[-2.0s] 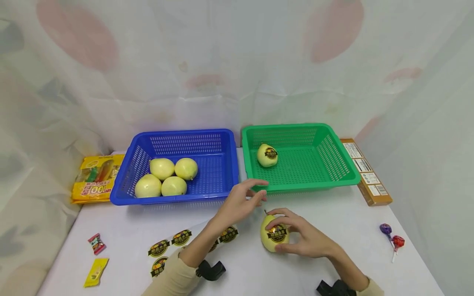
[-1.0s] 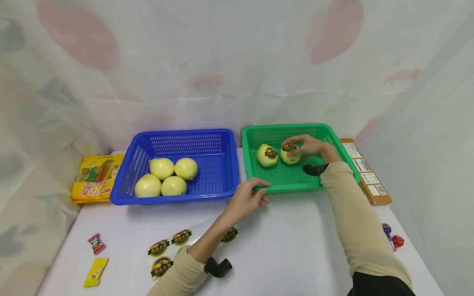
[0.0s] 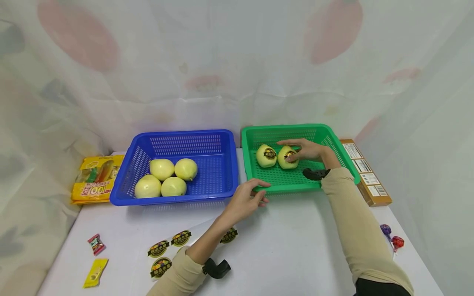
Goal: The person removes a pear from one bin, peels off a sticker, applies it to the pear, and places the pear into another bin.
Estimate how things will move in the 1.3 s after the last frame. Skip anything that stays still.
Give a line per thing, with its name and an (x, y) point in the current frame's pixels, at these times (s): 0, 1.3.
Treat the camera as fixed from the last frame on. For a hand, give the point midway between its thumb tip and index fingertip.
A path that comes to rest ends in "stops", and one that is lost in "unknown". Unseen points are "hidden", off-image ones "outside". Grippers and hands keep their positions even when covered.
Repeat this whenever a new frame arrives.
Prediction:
left hand: (263, 190) (194, 199)
right hand: (277, 152) (224, 148)

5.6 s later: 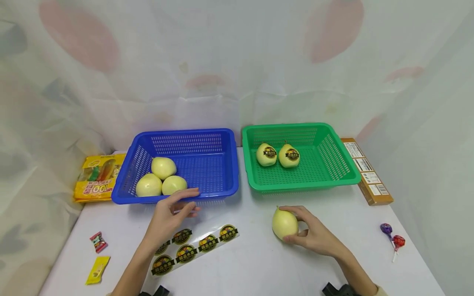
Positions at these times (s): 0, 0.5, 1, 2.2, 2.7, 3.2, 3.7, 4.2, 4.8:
clear sticker sheet: (194, 247) (194, 247) (196, 246) (200, 250) (204, 244) (203, 243) (198, 242) (191, 246) (190, 246)
black and gold sticker: (228, 234) (228, 234) (228, 234) (233, 251) (235, 239) (230, 241) (257, 234) (285, 227) (285, 233)
black and gold sticker: (208, 243) (208, 243) (208, 243) (212, 257) (213, 244) (208, 242) (207, 245) (207, 256) (203, 251)
left hand: (191, 200) (192, 228) (205, 232) (217, 245) (218, 243) (216, 241) (210, 236) (226, 236) (274, 232)
right hand: (276, 225) (277, 226) (256, 229) (224, 249) (225, 239) (225, 238) (232, 236) (283, 225) (281, 230)

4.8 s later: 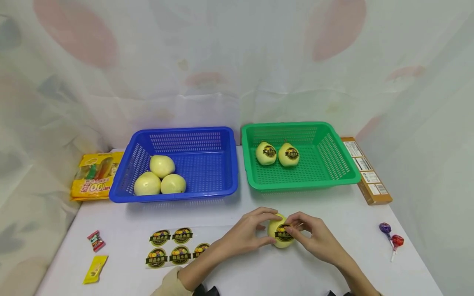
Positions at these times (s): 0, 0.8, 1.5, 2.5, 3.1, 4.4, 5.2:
right hand: (281, 229) (277, 229) (281, 219) (272, 223) (276, 214) (283, 226) (273, 219)

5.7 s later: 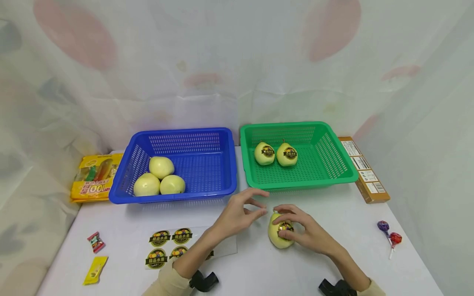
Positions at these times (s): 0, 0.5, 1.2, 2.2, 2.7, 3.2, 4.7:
yellow pear: (281, 231) (282, 227) (312, 146) (310, 152) (311, 151) stops
black and gold sticker: (286, 229) (289, 226) (313, 143) (311, 148) (313, 148) (319, 148) (319, 148)
left hand: (264, 206) (265, 187) (264, 187) (264, 187) (263, 188) (219, 197) (179, 197)
right hand: (272, 229) (277, 230) (300, 144) (298, 148) (299, 148) (292, 134) (164, 182)

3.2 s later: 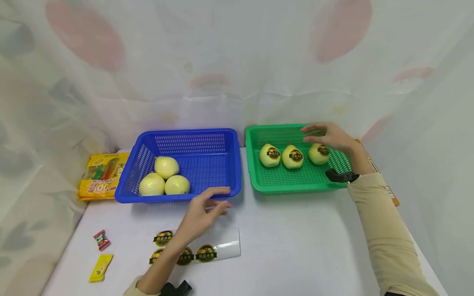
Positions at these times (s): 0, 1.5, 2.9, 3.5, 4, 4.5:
yellow pear: (177, 186) (176, 185) (227, 169) (281, 239) (282, 238) (272, 230)
left hand: (223, 198) (183, 198) stops
right hand: (298, 136) (169, 182) (218, 171) (272, 243) (271, 240) (267, 230)

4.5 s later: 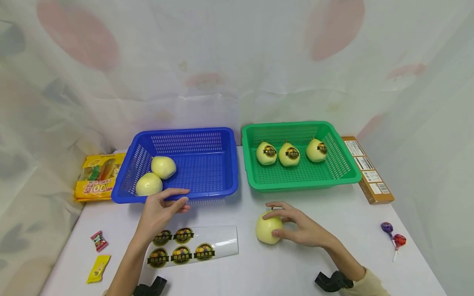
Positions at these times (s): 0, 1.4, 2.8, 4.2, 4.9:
black and gold sticker: (204, 252) (204, 253) (207, 245) (270, 230) (268, 224)
left hand: (182, 197) (192, 242) (196, 247) (237, 238) (261, 225)
right hand: (264, 227) (207, 253) (205, 244) (266, 227) (264, 224)

